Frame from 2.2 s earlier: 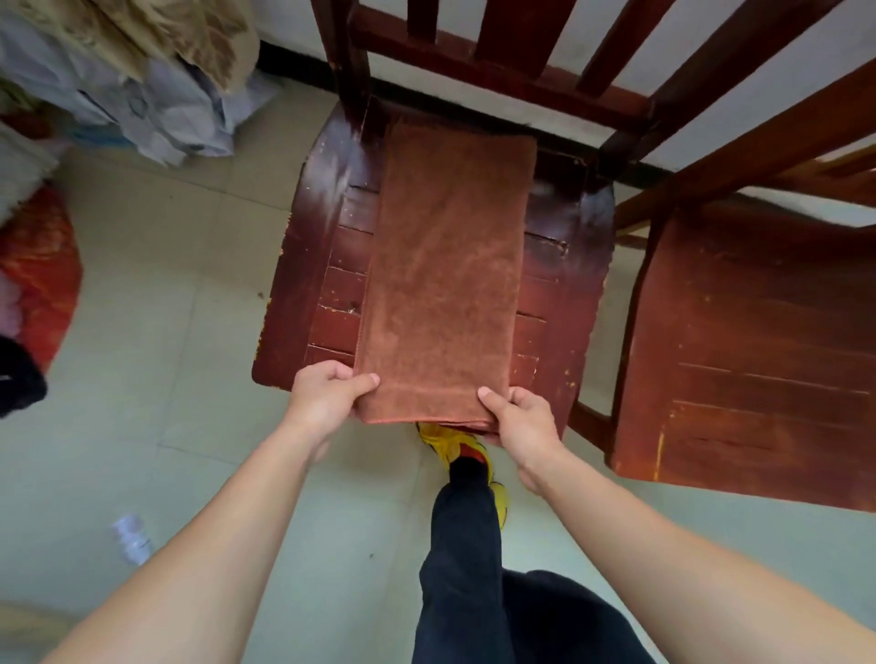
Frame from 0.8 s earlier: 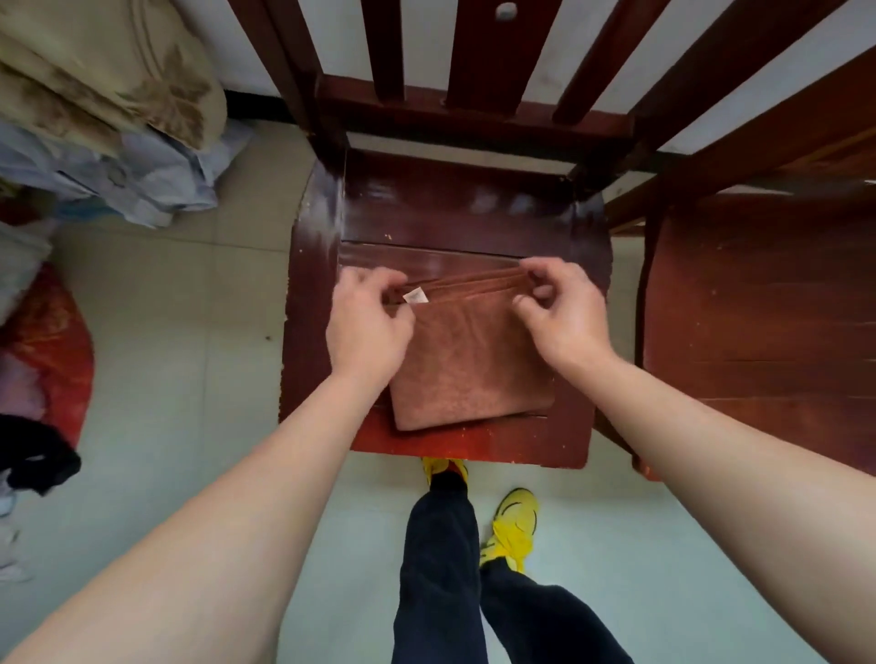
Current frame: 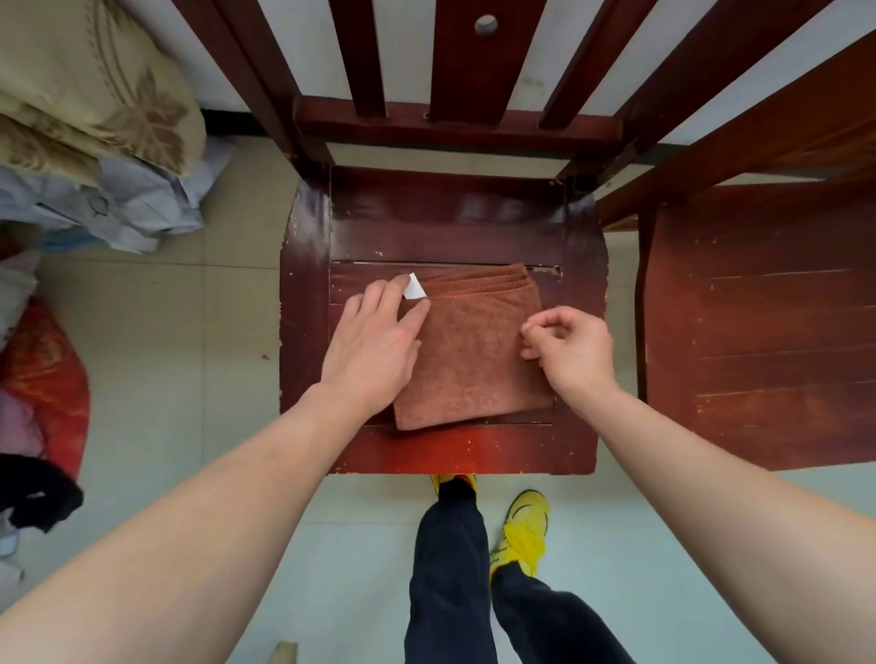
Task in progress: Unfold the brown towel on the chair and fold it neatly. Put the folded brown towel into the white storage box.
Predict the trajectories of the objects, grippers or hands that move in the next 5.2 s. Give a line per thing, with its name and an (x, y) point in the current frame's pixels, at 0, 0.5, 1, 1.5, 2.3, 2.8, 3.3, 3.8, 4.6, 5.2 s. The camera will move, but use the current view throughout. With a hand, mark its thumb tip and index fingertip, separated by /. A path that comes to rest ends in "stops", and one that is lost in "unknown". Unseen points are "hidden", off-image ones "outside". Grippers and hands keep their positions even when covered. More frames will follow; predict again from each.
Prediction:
brown towel: (469, 348) (478, 355) (477, 353) (488, 333) (496, 363) (493, 366) (508, 365) (468, 368) (844, 657) hidden
left hand: (411, 340)/(418, 300) (416, 444)/(430, 379) (404, 423)/(410, 389) (408, 304)/(413, 314) (467, 376)/(462, 329) (467, 379)/(454, 323) (294, 401)/(285, 376) (428, 355)/(409, 313) (754, 656)/(771, 599) unknown
right hand: (526, 327)/(526, 330) (538, 395)/(543, 403) (549, 423)/(524, 368) (558, 332)/(553, 340) (534, 304)/(539, 277) (524, 316)/(535, 282) (417, 385)/(406, 338) (503, 358)/(511, 293) outside unknown

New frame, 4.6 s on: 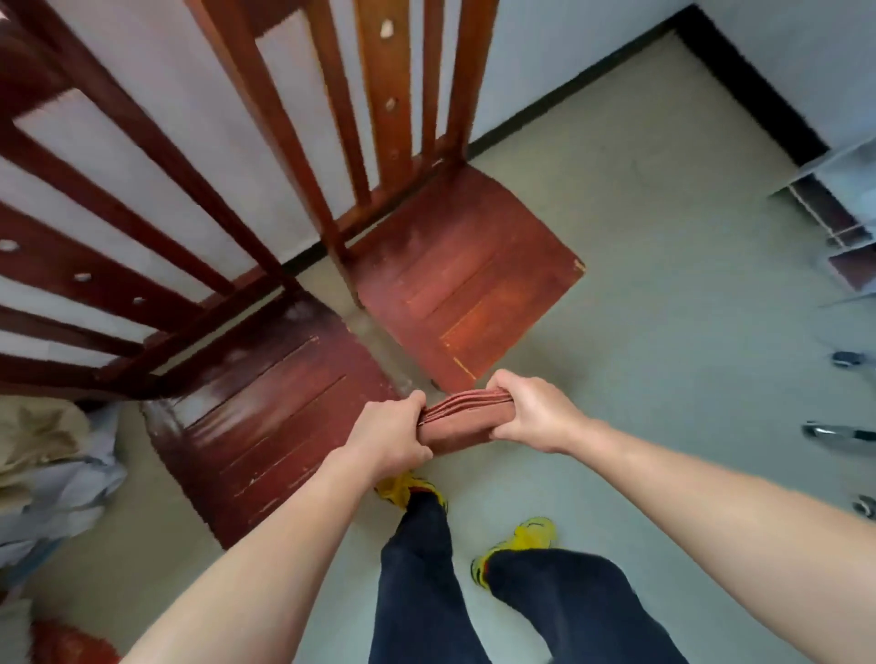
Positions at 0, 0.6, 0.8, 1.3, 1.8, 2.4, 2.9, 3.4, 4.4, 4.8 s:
brown towel: (465, 420) outside outside outside outside outside hidden hidden outside outside
left hand: (428, 451)/(419, 421) outside outside outside outside outside unknown
right hand: (490, 439)/(491, 403) outside outside outside unknown

